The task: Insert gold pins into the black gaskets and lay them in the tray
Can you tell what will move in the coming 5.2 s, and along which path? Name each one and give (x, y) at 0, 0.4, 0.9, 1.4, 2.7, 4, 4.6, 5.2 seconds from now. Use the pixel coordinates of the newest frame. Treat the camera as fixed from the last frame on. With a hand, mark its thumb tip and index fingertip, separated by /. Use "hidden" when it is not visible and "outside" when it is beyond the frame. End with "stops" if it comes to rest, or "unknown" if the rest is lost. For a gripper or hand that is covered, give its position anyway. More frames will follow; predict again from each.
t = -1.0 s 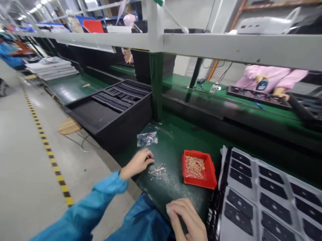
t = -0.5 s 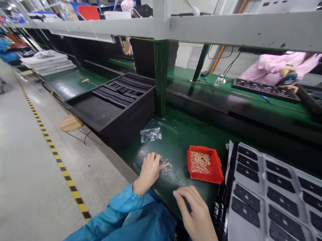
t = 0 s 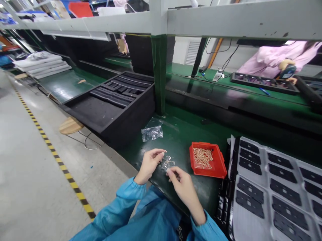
black gasket: (250, 204) (250, 204) (250, 204) (250, 204) (250, 204) (264, 212) (221, 206) (216, 213)
gold pin: (165, 155) (162, 160) (163, 160) (168, 162) (187, 178) (292, 232) (227, 207) (222, 212)
left hand: (164, 154)/(165, 152) (164, 152)/(162, 154) (166, 159)/(159, 158) (161, 154)/(158, 145) (181, 162)/(180, 157) (260, 214)/(259, 212) (225, 212)/(227, 219) (221, 219)/(227, 226)
right hand: (168, 170)/(166, 175) (163, 164)/(161, 169) (164, 162)/(160, 164) (171, 162)/(168, 165) (195, 179)/(187, 184) (281, 233)/(280, 237) (234, 212)/(234, 220) (231, 215)/(231, 224)

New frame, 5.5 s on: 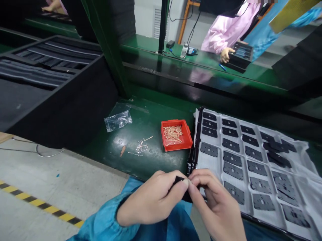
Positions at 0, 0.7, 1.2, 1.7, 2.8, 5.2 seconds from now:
black gasket: (182, 183) (194, 184) (207, 195) (206, 193) (210, 235) (192, 99)
left hand: (186, 181)/(189, 194) (180, 167)/(175, 179) (180, 182)/(186, 190) (177, 179)/(183, 185) (182, 208)/(190, 217) (145, 136)/(146, 139)
right hand: (190, 182)/(191, 190) (200, 185)/(202, 175) (192, 181)/(195, 173) (203, 188)/(210, 183) (200, 197)/(199, 214) unknown

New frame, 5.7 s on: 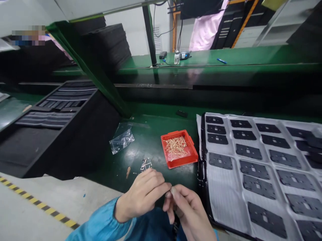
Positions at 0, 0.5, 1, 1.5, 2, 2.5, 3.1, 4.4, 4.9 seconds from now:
gold pin: (171, 189) (172, 186) (147, 158) (167, 174) (168, 180) (174, 188) (128, 161) (215, 218) outside
left hand: (164, 190)/(171, 188) (171, 190)/(177, 187) (140, 156)/(144, 158) (163, 175)/(168, 171) (166, 182)/(172, 172) (164, 196)/(175, 183) (120, 159)/(134, 138) (172, 140)/(174, 143) (216, 163)/(213, 150)
right hand: (174, 187)/(166, 200) (173, 187)/(168, 194) (176, 188)/(169, 187) (168, 177)/(162, 187) (169, 183)/(164, 192) (173, 192)/(168, 200) (176, 181)/(173, 175) (224, 208)/(210, 218) (268, 240)/outside

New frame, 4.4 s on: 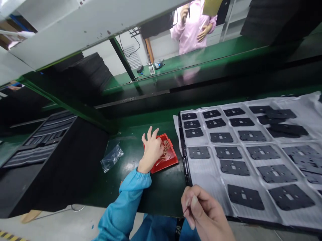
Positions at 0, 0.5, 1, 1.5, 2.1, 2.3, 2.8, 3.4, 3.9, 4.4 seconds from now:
black gasket: (199, 153) (199, 153) (204, 149) (160, 216) (152, 206) (152, 205) (153, 207) (159, 214) (151, 223) outside
gold pin: (187, 209) (222, 239) hidden hidden (152, 204) (152, 203) hidden hidden hidden hidden
left hand: (157, 145)/(160, 148) (198, 157)/(193, 145) (194, 156)/(196, 154) (151, 226)/(159, 226) (148, 209)/(156, 200) (149, 208)/(157, 199) (147, 202)/(155, 202) (148, 205)/(159, 208) (141, 214)/(153, 213) outside
right hand: (191, 197)/(186, 210) (229, 216)/(219, 229) (264, 225)/(249, 231) (174, 215)/(174, 217) (156, 204)/(162, 205) (155, 202)/(161, 203) (158, 205)/(158, 206) (157, 203)/(165, 186) (165, 220)/(155, 214) outside

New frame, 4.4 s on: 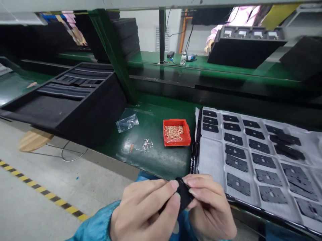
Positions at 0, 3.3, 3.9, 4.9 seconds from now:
black gasket: (182, 193) hidden (155, 95) (155, 95)
left hand: (167, 198)/(180, 203) (186, 226)/(205, 232) (149, 124)/(150, 122) (150, 141)/(148, 143)

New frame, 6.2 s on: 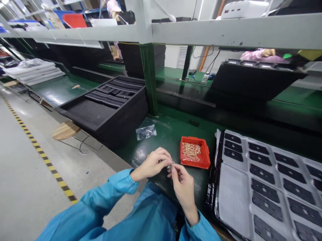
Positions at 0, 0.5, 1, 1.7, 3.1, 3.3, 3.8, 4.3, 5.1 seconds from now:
black gasket: (233, 155) (233, 155) (233, 155) (294, 213) (243, 203) (242, 204) (240, 201) (235, 203) (233, 202)
gold pin: (171, 164) (148, 146) (201, 180) outside (243, 196) (242, 198) hidden hidden hidden
left hand: (172, 162)/(172, 166) (141, 140)/(153, 127) (193, 163)/(203, 141) (277, 191)/(272, 188) (242, 196)/(239, 202) (238, 195)/(235, 202) (232, 187)/(224, 191) (229, 186)/(218, 190) (228, 195)/(224, 197)
right hand: (173, 168)/(169, 168) (199, 175)/(199, 167) (209, 177)/(201, 184) outside (253, 211)/(252, 213) (249, 210)/(250, 211) (240, 197)/(259, 188) (254, 204)/(252, 194) (238, 198)/(257, 190)

